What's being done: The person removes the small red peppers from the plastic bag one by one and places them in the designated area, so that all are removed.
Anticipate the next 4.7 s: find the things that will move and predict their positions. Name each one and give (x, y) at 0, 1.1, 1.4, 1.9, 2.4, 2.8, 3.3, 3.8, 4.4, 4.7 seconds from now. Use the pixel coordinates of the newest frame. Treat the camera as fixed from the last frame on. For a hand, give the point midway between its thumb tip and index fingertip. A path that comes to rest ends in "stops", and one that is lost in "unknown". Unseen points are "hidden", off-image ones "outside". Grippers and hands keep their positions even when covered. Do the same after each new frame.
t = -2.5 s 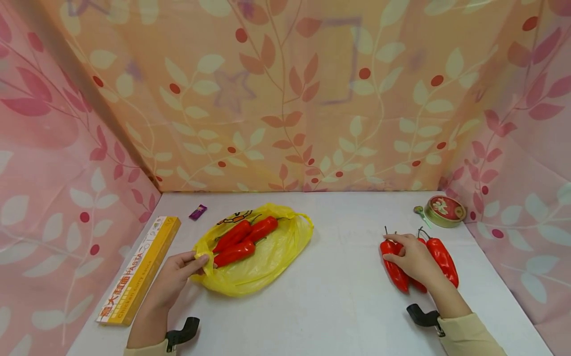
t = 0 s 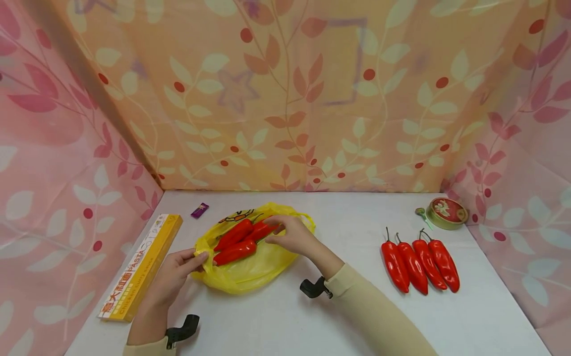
small red pepper: (235, 253) (237, 253) (237, 257) (247, 245) (266, 232) (293, 238) (323, 241) (341, 243) (364, 250) (372, 260)
right hand: (262, 232) (245, 251) (248, 256) (253, 243) (284, 220) (307, 211) (319, 217) (336, 224) (360, 234) (365, 244)

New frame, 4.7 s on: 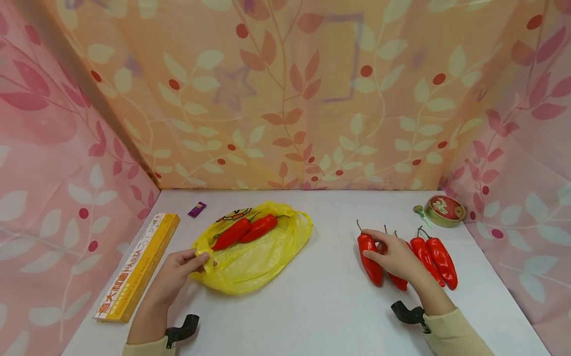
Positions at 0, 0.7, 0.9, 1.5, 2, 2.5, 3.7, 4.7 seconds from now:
small red pepper: (370, 259) (380, 266) (381, 266) (373, 272) stops
right hand: (363, 243) (372, 250) (375, 251) (366, 235) (324, 224) (297, 221) (244, 224) (242, 213)

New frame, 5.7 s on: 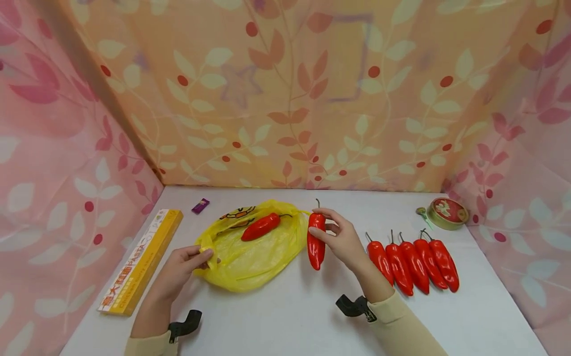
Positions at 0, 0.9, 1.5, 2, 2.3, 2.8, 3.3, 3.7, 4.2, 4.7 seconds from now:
small red pepper: (316, 240) (367, 263) stops
right hand: (310, 221) (356, 246) (356, 249) (349, 241) (332, 237) (294, 223) (266, 219) (261, 219) (265, 220) (264, 225)

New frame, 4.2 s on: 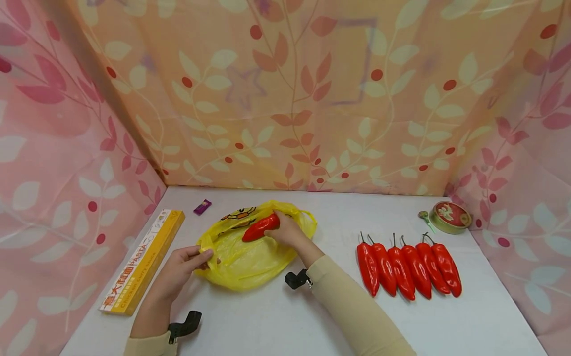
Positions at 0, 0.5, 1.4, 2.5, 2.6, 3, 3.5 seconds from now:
small red pepper: (261, 227) (255, 233) (253, 244) (272, 252) (273, 255) (307, 256) (345, 263)
right hand: (267, 221) (265, 226) (262, 230) (263, 229) (266, 234) (302, 234) (338, 244)

